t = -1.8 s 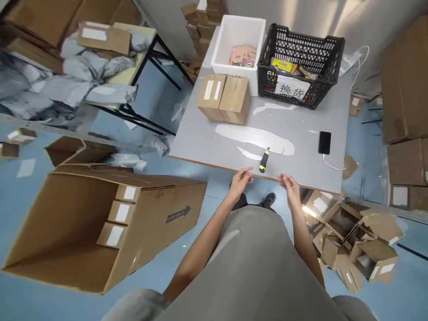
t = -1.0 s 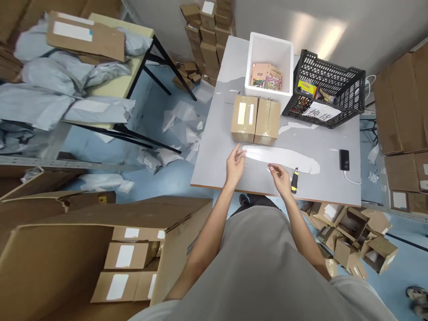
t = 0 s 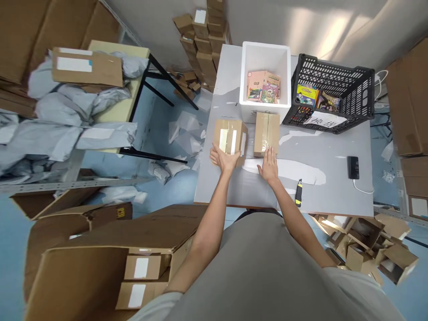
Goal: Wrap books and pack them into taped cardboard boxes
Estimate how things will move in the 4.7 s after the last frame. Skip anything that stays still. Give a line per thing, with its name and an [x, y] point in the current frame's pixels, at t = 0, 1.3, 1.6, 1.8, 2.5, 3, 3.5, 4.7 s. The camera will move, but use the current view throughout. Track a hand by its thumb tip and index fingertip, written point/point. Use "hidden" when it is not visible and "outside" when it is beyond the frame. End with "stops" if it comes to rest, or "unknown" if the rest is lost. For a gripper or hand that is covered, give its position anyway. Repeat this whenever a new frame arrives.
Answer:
cardboard box with white labels: [231, 141] [263, 193] [261, 192] [261, 192] [263, 193] [261, 192] [261, 191] [261, 186]
left hand: [240, 152]/[212, 141] [248, 207]/[245, 198] [242, 199]/[241, 195] [239, 199]/[239, 195] [237, 196]/[239, 190] [235, 195]/[237, 189] [244, 203]/[242, 191] [240, 194]/[239, 190]
right hand: [259, 164]/[266, 148] [278, 206]/[279, 200] [277, 202]/[280, 196] [281, 201]/[280, 197] [285, 201]/[285, 192] [285, 198]/[282, 192] [278, 206]/[277, 197] [284, 196]/[282, 190]

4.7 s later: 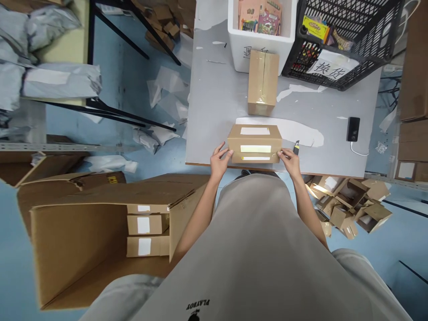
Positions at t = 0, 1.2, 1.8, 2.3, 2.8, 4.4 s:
cardboard box with white labels: [255, 144] [255, 149] [253, 146] [250, 152] [263, 154] [279, 153]
right hand: [278, 152]/[277, 149] [274, 155]/[272, 157] [273, 157]/[273, 155] [270, 149]/[271, 149] [293, 150]/[291, 148] [299, 158]/[302, 150]

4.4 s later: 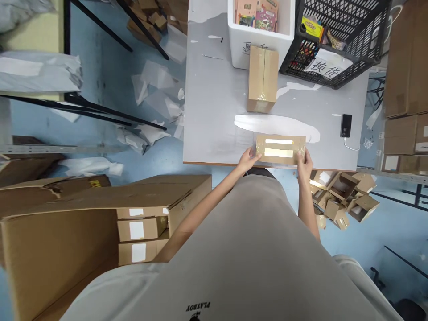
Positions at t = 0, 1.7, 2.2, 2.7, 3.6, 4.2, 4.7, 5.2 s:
cardboard box with white labels: [280, 149] [265, 147] [253, 139] [249, 147] [252, 144] stops
plain taped cardboard box: [263, 78] [263, 78] [263, 78] [263, 78] [260, 80] [234, 75] [236, 71] [236, 71]
right hand: [300, 152]/[302, 145] [285, 150]/[284, 150] [233, 167]/[232, 148] [252, 157]/[259, 141] [271, 97]/[269, 99] [247, 96]/[246, 95] [290, 147]/[296, 147] [295, 143]/[295, 142]

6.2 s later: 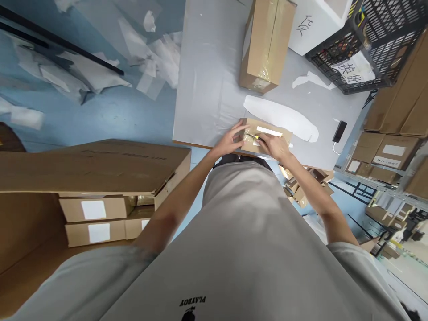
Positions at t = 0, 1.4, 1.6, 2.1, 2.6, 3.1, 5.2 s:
cardboard box with white labels: hidden [267, 138] [267, 138] [266, 137] [267, 136] [269, 140] [285, 144]
black and yellow utility knife: [260, 141] [272, 142] [262, 140] [260, 139] [266, 140] [300, 151] hidden
right hand: [258, 140]/[257, 136] [263, 141]/[263, 139] [254, 139]/[254, 136] [254, 137]/[253, 134] [267, 138]/[260, 137] [294, 150]/[294, 150] unknown

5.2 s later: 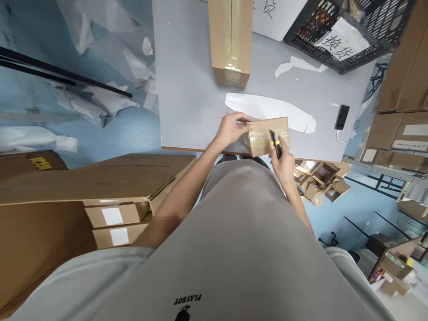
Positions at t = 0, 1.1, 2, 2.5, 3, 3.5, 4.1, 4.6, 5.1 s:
black and yellow utility knife: hidden [252, 146] [257, 156] [290, 144] [288, 145] [286, 147] [285, 146] [284, 155] [284, 152]
left hand: [253, 127]/[252, 122] [251, 127]/[252, 122] [251, 125]/[250, 124] [254, 145]/[245, 120] [261, 139]/[251, 115] [286, 142]/[284, 132] stops

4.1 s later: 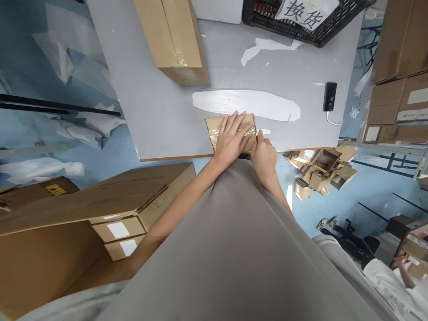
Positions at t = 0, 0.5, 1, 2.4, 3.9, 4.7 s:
black and yellow utility knife: [257, 140] [259, 149] [259, 147] [269, 146] [217, 137] [211, 135]
left hand: [255, 135]/[255, 124] [254, 137]/[256, 126] [255, 136]/[256, 126] [245, 138]/[246, 122] [204, 147]/[202, 124] [203, 145]/[202, 123]
right hand: [258, 143]/[260, 133] [259, 152]/[262, 142] [259, 147]/[261, 137] [265, 145]/[262, 143] [215, 139]/[216, 136] [216, 136]/[214, 135]

